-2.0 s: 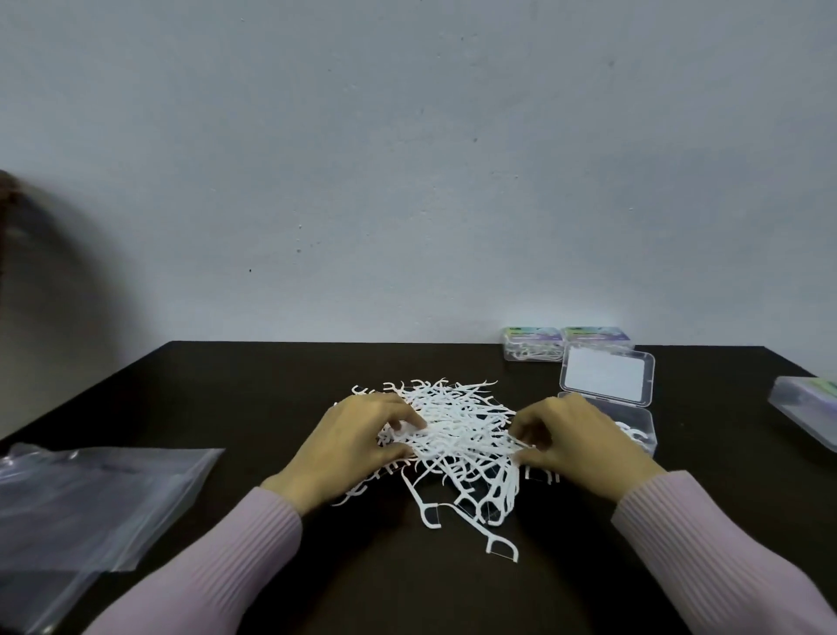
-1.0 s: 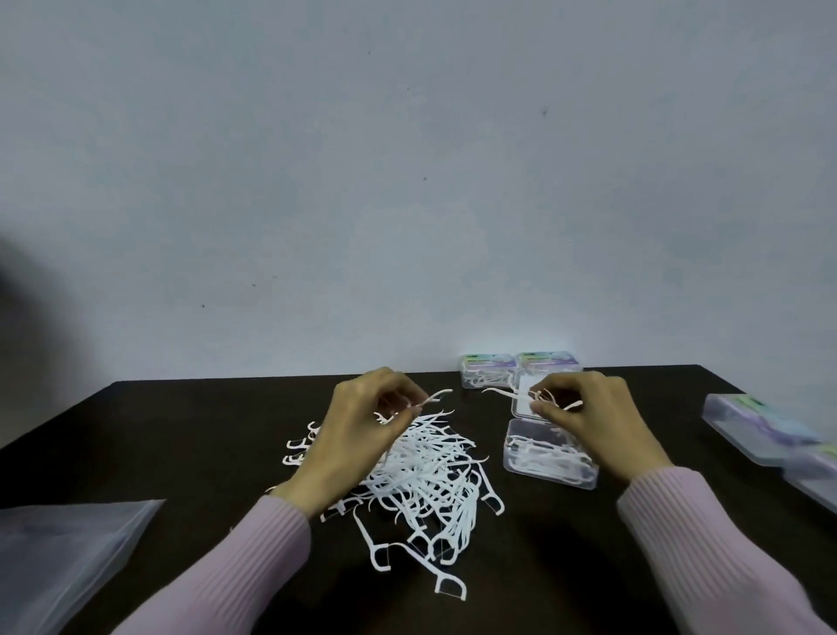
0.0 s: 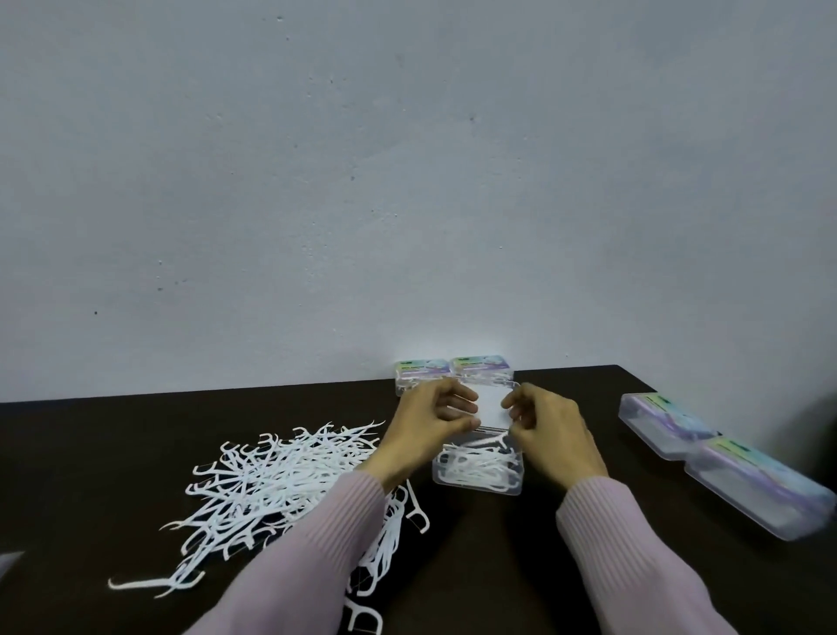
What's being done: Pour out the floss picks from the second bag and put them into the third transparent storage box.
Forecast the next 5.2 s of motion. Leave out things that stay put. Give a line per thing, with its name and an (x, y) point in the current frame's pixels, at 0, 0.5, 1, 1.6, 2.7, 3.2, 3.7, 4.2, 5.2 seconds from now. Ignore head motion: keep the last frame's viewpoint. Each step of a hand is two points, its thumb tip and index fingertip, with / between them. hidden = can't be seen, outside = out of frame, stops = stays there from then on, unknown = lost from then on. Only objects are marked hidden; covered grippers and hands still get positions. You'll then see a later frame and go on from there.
small bunch of white floss picks: (473, 433) (469, 455) hidden hidden hidden hidden hidden hidden hidden
bunch of white floss picks: hidden hidden hidden hidden hidden hidden (301, 498) (314, 452) (456, 368)
bunch of white floss picks: hidden hidden hidden hidden hidden (389, 535) (382, 504) (401, 449) (476, 455)
left hand: (481, 421)/(479, 399) (466, 451)/(465, 422) (452, 452)/(458, 425) (447, 416)/(457, 397) (400, 441)/(410, 429) (316, 533)/(337, 488) (325, 500)/(322, 490) (319, 449)/(326, 436) (447, 370)/(445, 358)
right hand: (508, 418)/(501, 401) (498, 446)/(492, 434) (492, 431)/(496, 432) (485, 432)/(483, 425) (422, 458)/(408, 459) (383, 535)/(366, 517) (373, 498)/(373, 477) (404, 450)/(401, 446) (489, 448)/(472, 436)

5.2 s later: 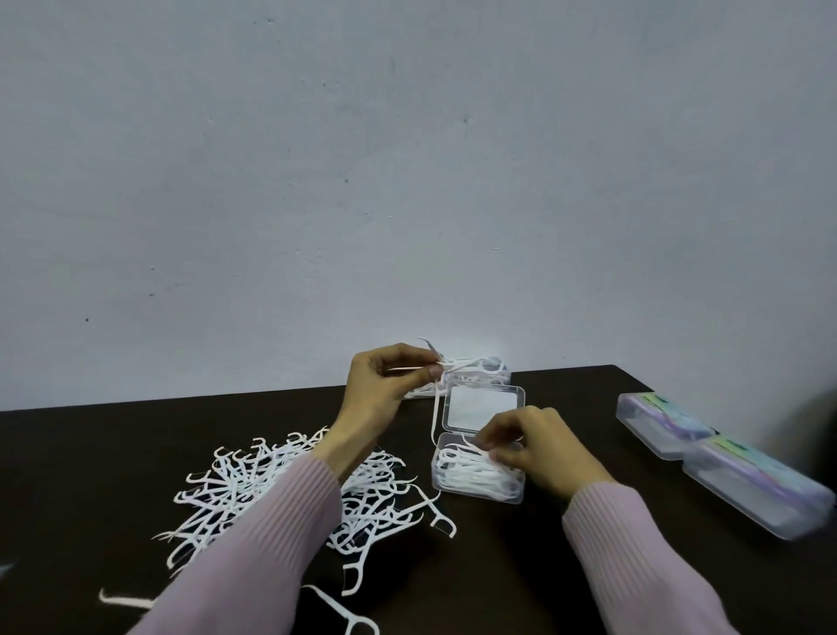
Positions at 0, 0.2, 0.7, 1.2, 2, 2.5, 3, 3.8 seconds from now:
bunch of white floss picks: (451, 371) (454, 382) (470, 401) (469, 444) (457, 438) (446, 418) (441, 416) (464, 413)
left hand: (443, 373)/(441, 361) (446, 389)/(444, 376) (458, 401)/(455, 389) (466, 445)/(468, 434) (462, 442)/(460, 417) (453, 414)/(448, 388) (439, 400)/(433, 377) (447, 409)/(448, 399)
right hand: (486, 451)/(469, 439) (495, 418)/(488, 402) (460, 431)/(460, 424) (513, 409)/(502, 399) (491, 436)/(481, 422) (489, 424)/(477, 423) (466, 433)/(464, 422) (495, 402)/(504, 397)

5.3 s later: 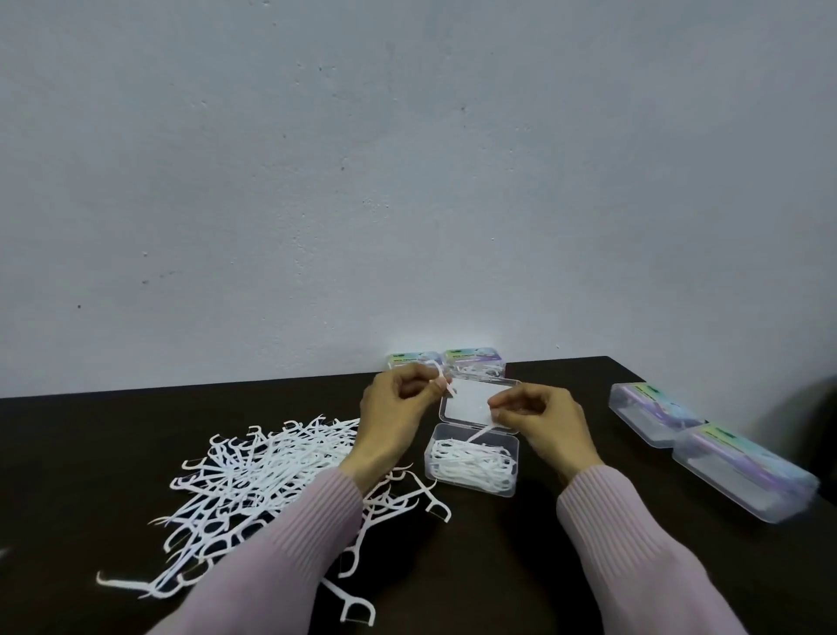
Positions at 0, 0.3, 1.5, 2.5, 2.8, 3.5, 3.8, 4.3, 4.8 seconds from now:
bunch of white floss picks: (441, 377) (468, 428) hidden hidden hidden hidden hidden hidden hidden
bunch of white floss picks: hidden hidden hidden (260, 455) (272, 415) (423, 376) (464, 393) (476, 442) (468, 442)
small bunch of white floss picks: hidden hidden hidden (350, 449) (383, 426) (486, 411) (514, 415) (525, 408) (512, 408)
left hand: (448, 375)/(448, 379) (474, 418)/(472, 413) (300, 458)/(309, 437) (270, 446)/(272, 424) (275, 419)/(277, 411) (427, 377)/(425, 367) (467, 397)/(464, 386) (469, 436)/(478, 415) (453, 447)/(459, 413)
right hand: (490, 413)/(487, 402) (495, 425)/(485, 416) (364, 481)/(361, 426) (343, 451)/(337, 441) (379, 429)/(377, 422) (486, 417)/(484, 406) (503, 416)/(492, 405) (511, 402)/(500, 391) (504, 404)/(497, 399)

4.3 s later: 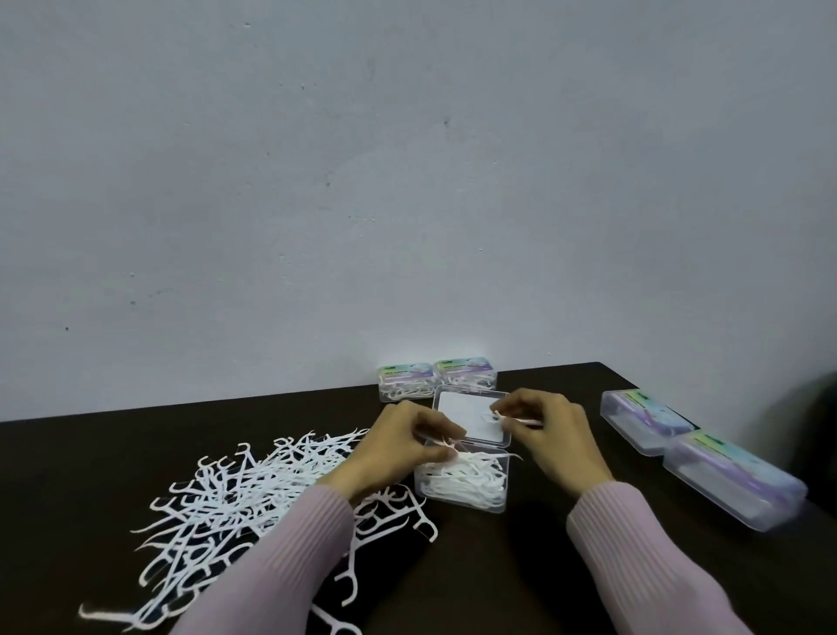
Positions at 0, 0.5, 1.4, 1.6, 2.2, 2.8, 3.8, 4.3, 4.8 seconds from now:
small bunch of white floss picks: (513, 420) (500, 421) (482, 455) (469, 463) hidden hidden hidden hidden hidden
white floss pick: hidden hidden hidden hidden hidden hidden (561, 483) (541, 464) (456, 441)
left hand: (458, 450)/(467, 429) (442, 462)/(447, 427) (445, 422)/(445, 409) (440, 408)/(444, 395) (437, 397)/(441, 386) (466, 432)/(464, 419) (467, 453)/(478, 444) (459, 451)/(472, 449) (434, 432)/(446, 429)
right hand: (500, 415)/(488, 404) (492, 417)/(485, 412) (480, 445)/(480, 439) (457, 448)/(477, 442) (468, 443)/(476, 432) (490, 427)/(484, 405) (521, 434)/(518, 426) (538, 463)/(546, 439) (449, 438)/(451, 436)

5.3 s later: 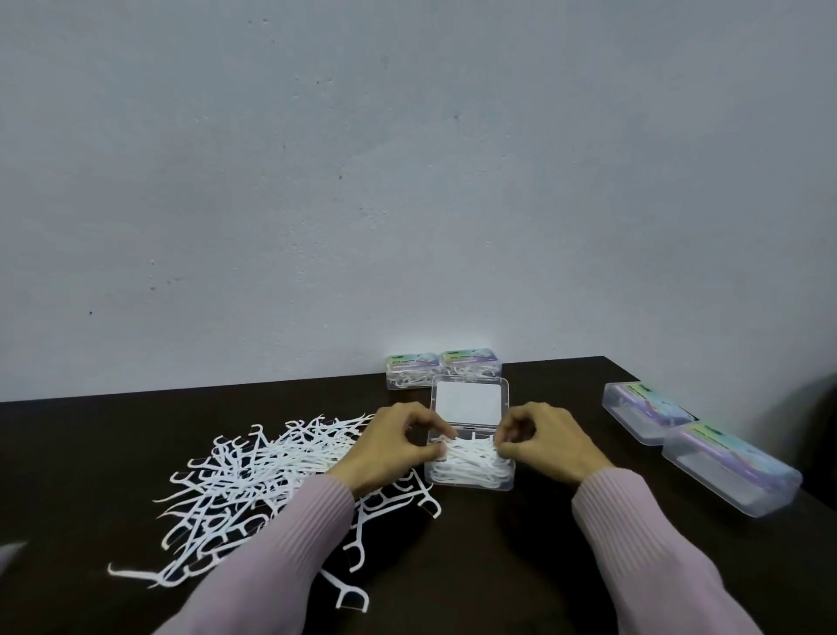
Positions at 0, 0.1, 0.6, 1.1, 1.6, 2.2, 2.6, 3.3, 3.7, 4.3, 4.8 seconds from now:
small bunch of white floss picks: hidden hidden hidden hidden hidden (345, 437) (345, 423) (453, 417) (468, 425) (485, 429) (485, 435)
white floss pick: hidden hidden hidden hidden hidden hidden (266, 453) (292, 427) (421, 411) (465, 432) hidden
left hand: (450, 446)/(460, 433) (448, 444)/(459, 436) (436, 436)/(459, 430) (289, 475)/(309, 465) (266, 476)/(271, 445) (264, 462)/(275, 447) (268, 453)/(279, 437) (292, 442)/(300, 427) (414, 424)/(423, 409) (455, 434)/(477, 417) (454, 435)/(476, 429)
right hand: (492, 448)/(492, 445) (492, 451)/(494, 448) (464, 431)/(462, 433) (363, 479)/(349, 441) (325, 450)/(323, 435) (327, 431)/(328, 416) (346, 424)/(341, 422) (464, 413)/(456, 405) (489, 425)/(478, 418) (497, 430)/(487, 411) (506, 441)/(501, 430)

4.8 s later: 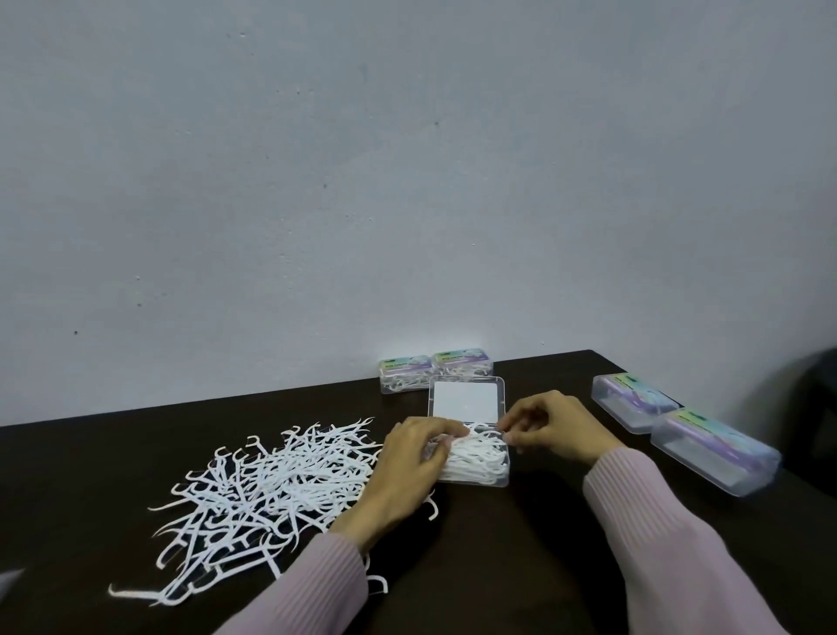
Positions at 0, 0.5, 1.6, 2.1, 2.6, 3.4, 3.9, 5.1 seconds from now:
white floss pick: hidden hidden (494, 417) (503, 407) (464, 425) (457, 429) hidden hidden
left hand: (450, 435)/(471, 428) (448, 434)/(471, 413) (456, 431)/(459, 423) (448, 435)/(468, 431) (434, 428)/(455, 421) (415, 435)/(438, 430) (320, 466)/(339, 462) (275, 458)/(282, 452)
right hand: (501, 438)/(495, 428) (491, 435)/(485, 426) (506, 404)/(495, 403) (523, 393)/(512, 390) (480, 423)/(476, 418) (484, 427)/(473, 431) (401, 456)/(392, 454) (364, 437)/(365, 431)

